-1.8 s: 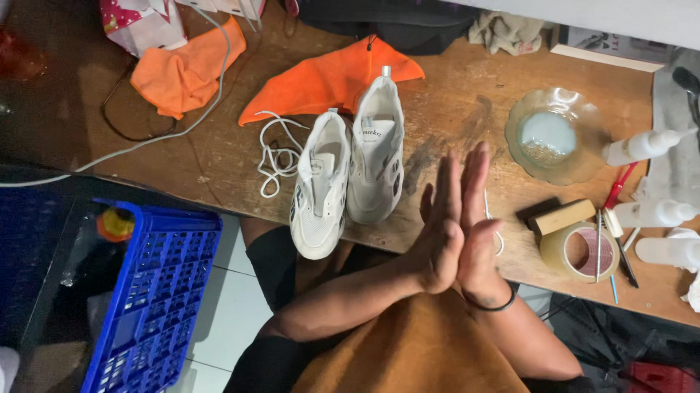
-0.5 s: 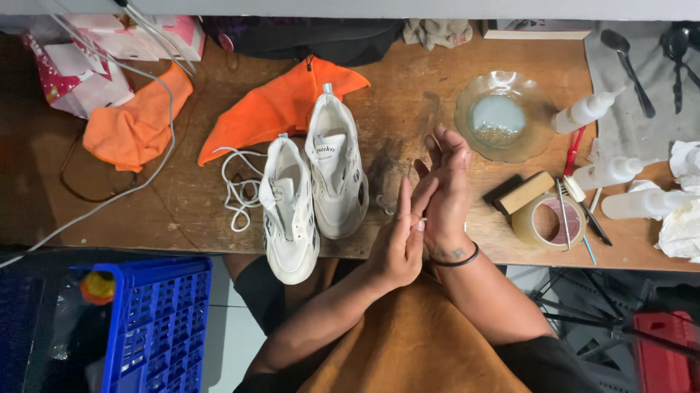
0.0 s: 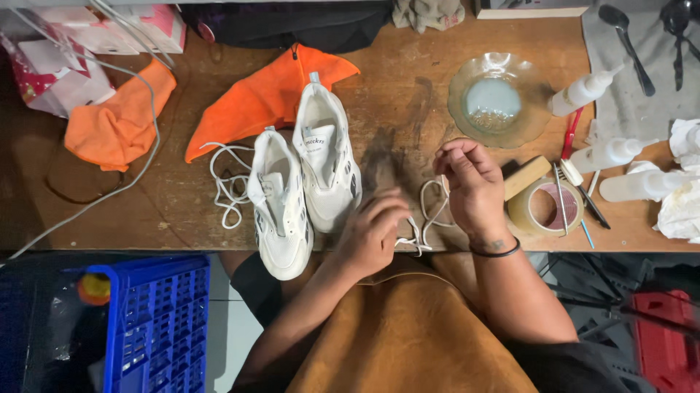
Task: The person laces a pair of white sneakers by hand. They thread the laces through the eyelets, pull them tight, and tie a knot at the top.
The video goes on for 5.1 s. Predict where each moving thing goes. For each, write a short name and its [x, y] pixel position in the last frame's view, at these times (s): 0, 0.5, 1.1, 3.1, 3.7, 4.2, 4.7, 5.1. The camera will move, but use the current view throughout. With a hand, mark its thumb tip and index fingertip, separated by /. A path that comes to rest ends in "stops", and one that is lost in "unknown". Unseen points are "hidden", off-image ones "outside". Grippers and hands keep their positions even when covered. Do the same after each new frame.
white shoelace: [424, 221] [414, 214] [396, 208] [422, 212] [386, 219] [347, 193] [407, 228] [402, 238]
left hand: [395, 214]/[408, 205] [401, 216]/[402, 213] [382, 204]/[380, 200] [253, 255]/[259, 241] [295, 223]/[303, 217] [180, 220]/[171, 210] [402, 243]/[405, 237] [362, 216]/[331, 180]
right hand: [459, 149]/[450, 145] [416, 216]/[416, 215] [386, 245]/[386, 247] outside [475, 242]/[462, 256] [538, 210]/[521, 212] [409, 218]/[410, 223] [397, 211]/[393, 195]

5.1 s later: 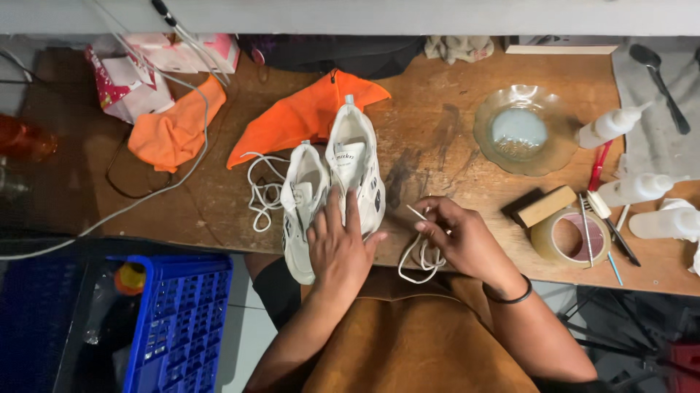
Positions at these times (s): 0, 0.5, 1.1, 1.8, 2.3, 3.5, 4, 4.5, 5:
white sneaker: [354, 166] [355, 174] [392, 204] [409, 202] [411, 196] stops
white shoelace: [422, 253] [411, 259] [422, 253] [442, 255] [441, 254] [433, 274] [408, 211] [440, 230] [372, 231]
left hand: [385, 229]/[359, 193] [357, 163]/[358, 138] [388, 175]/[387, 177] [413, 176]/[420, 169] [415, 225]/[415, 222] [415, 225]/[416, 224] [359, 172]/[359, 170] [441, 256]/[447, 270] [232, 199]/[247, 188]
right hand: [419, 227]/[417, 212] [391, 213]/[389, 203] [415, 201]/[412, 189] [439, 217]/[439, 207] [438, 236]/[436, 229] [421, 233]/[421, 206] [419, 244]/[424, 214] [472, 195]/[456, 199] [498, 195]/[487, 197]

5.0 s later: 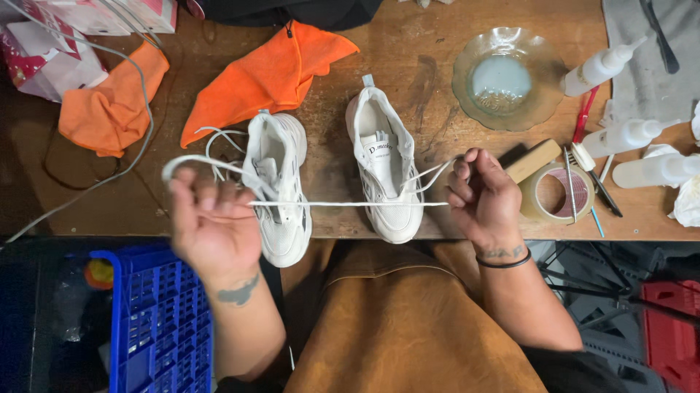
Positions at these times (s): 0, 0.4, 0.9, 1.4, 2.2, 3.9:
white sneaker: [385, 164] [385, 164] [385, 164] [385, 164] [385, 164] [369, 161]
white shoelace: [345, 204] [380, 224] [347, 220] [310, 201] [372, 241] [339, 233]
left hand: [177, 183]/[194, 168] [342, 208]/[352, 215] [357, 239]/[368, 234] [375, 226]/[387, 196] [365, 205]/[368, 200] [370, 209]/[363, 211]
right hand: [480, 152]/[467, 156] [443, 181]/[460, 143] [384, 256]/[371, 247] [387, 231]/[393, 233] [414, 252]/[397, 247] [435, 213]/[420, 217]

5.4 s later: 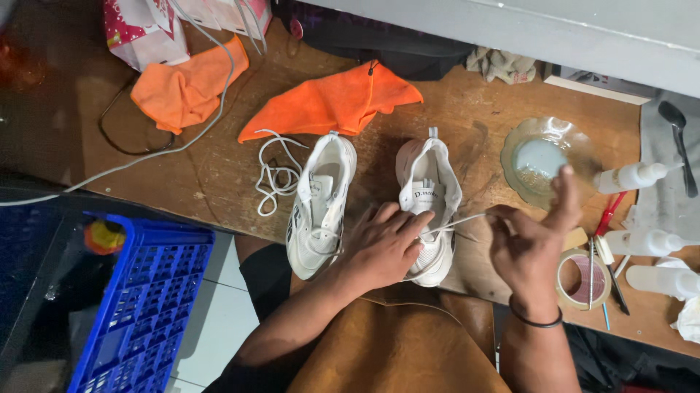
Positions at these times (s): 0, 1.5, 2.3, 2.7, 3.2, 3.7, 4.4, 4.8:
white shoelace: [443, 227] [444, 262] [438, 262] [441, 262] [447, 252] [450, 255] [452, 256] [459, 262]
left hand: [417, 246]/[431, 212] [450, 262]/[458, 251] [448, 265]/[451, 256] [448, 267]/[446, 255] [450, 262]/[453, 257] [450, 265]/[454, 263] [452, 262]/[460, 261] [461, 264]/[466, 258]
right hand: [489, 219]/[489, 218] [450, 259]/[444, 255] [440, 271]/[438, 269] [436, 270]/[435, 263] [439, 267]/[432, 258] [439, 269]/[433, 256] [440, 265]/[434, 260] [450, 263]/[442, 260]

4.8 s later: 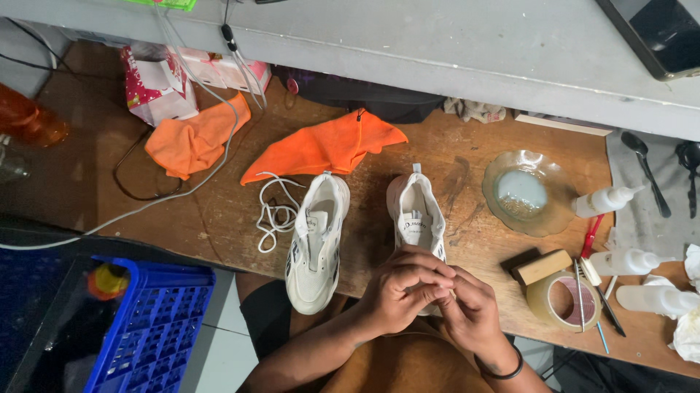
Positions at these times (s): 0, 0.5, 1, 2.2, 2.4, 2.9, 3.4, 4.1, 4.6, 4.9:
white shoelace: [446, 286] [428, 275] [442, 276] [443, 250] [448, 275] [417, 242] [407, 248] [403, 253] [405, 232] [407, 229]
left hand: [446, 287]/[451, 282] [431, 263]/[435, 263] [459, 267]/[464, 264] [410, 129]/[423, 117] [374, 137]/[382, 120] [409, 266]/[405, 243] [426, 281]/[400, 258] [425, 285]/[407, 255] [391, 259]/[380, 234] [380, 261]/[377, 252]
right hand: [439, 289]/[432, 286] [426, 302]/[426, 288] [415, 318]/[412, 300] [421, 304]/[418, 294] [432, 272]/[428, 254] [432, 230]/[417, 234] [411, 239]/[405, 250] [406, 244]/[407, 253] [438, 214]/[425, 197] [439, 219]/[429, 199]

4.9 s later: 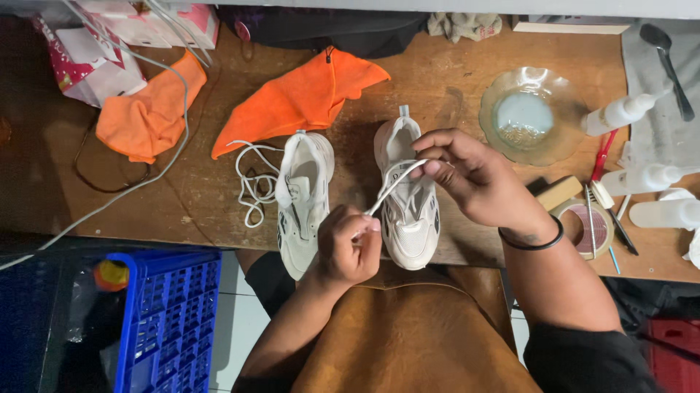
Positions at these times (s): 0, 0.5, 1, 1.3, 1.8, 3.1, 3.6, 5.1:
white shoelace: [396, 183] [334, 177] [342, 180] [360, 168] [373, 173] [375, 154] [370, 154] [374, 159]
left hand: [372, 220]/[367, 212] [301, 190]/[272, 175] [291, 162]/[266, 142] [387, 186]/[379, 169] [430, 224]/[401, 204] [397, 182]/[390, 190] [395, 195]/[392, 190] [399, 212]/[404, 222]
right hand: [431, 167]/[417, 145] [410, 194]/[416, 183] [401, 220]/[396, 212] [424, 191]/[416, 190] [425, 177]/[418, 184] [424, 179]/[426, 164] [419, 205]/[418, 200] outside

